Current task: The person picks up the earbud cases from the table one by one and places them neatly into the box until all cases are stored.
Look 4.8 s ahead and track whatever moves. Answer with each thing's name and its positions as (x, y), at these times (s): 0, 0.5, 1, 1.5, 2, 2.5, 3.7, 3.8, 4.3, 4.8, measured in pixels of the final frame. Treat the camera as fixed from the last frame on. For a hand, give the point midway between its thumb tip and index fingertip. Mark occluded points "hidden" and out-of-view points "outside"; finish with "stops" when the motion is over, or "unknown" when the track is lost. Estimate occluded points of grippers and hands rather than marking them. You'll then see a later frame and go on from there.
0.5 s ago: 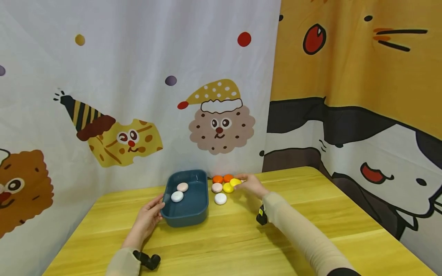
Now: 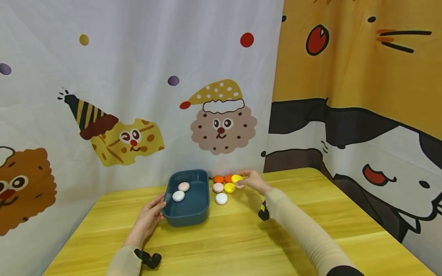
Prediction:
yellow earbud case: (237, 179) (235, 174) (232, 171) (227, 169) (221, 170) (220, 165) (206, 168) (205, 168) (200, 169) (199, 170)
right hand: (237, 179) (235, 174) (232, 172) (226, 169) (221, 170) (220, 167) (205, 168) (204, 168) (200, 169) (198, 170)

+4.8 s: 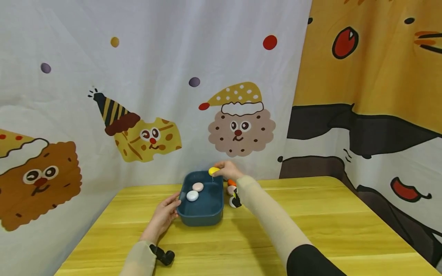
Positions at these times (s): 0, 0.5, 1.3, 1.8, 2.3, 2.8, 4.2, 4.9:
yellow earbud case: (214, 171) (213, 172) (211, 178) (209, 186) stops
right hand: (213, 172) (212, 172) (213, 174) (216, 175) (226, 173) (247, 175) (253, 186) (253, 188)

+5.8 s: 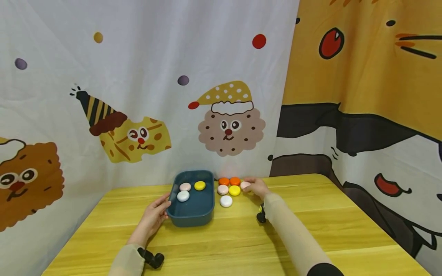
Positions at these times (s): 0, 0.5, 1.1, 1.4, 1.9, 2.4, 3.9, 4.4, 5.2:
pink earbud case: (245, 186) (245, 181) (246, 173) (246, 171) (246, 168) (246, 165) (225, 170) (217, 169) (206, 172)
right hand: (245, 185) (245, 182) (246, 173) (245, 171) (245, 169) (245, 167) (223, 171) (215, 169) (204, 172)

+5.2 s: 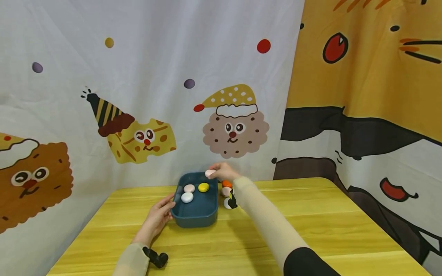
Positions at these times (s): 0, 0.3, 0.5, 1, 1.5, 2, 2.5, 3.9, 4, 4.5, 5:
pink earbud case: (210, 173) (208, 175) (206, 176) (202, 178) (206, 196) stops
right hand: (209, 174) (206, 175) (205, 176) (201, 178) (202, 176) (219, 173) (235, 181) (230, 200) stops

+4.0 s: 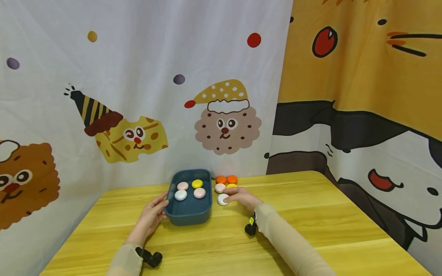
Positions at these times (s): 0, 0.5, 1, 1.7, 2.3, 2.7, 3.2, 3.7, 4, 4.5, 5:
white earbud case: (223, 199) (223, 199) (223, 199) (223, 199) (224, 198) (226, 191) (227, 180) (225, 169) (224, 165) (222, 160) (220, 158)
right hand: (224, 196) (223, 198) (222, 199) (222, 199) (222, 198) (224, 192) (226, 180) (224, 169) (223, 165) (222, 159) (219, 157)

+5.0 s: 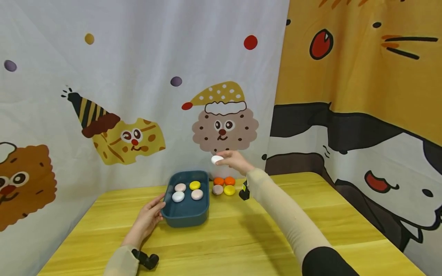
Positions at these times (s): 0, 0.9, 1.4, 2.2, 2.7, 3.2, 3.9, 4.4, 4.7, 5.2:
white earbud case: (217, 159) (206, 160) (200, 162) (194, 166) (191, 170) (190, 173) (189, 191) stops
right hand: (216, 159) (205, 161) (199, 162) (193, 166) (190, 170) (189, 173) (197, 171) (202, 170) (210, 168) (224, 169)

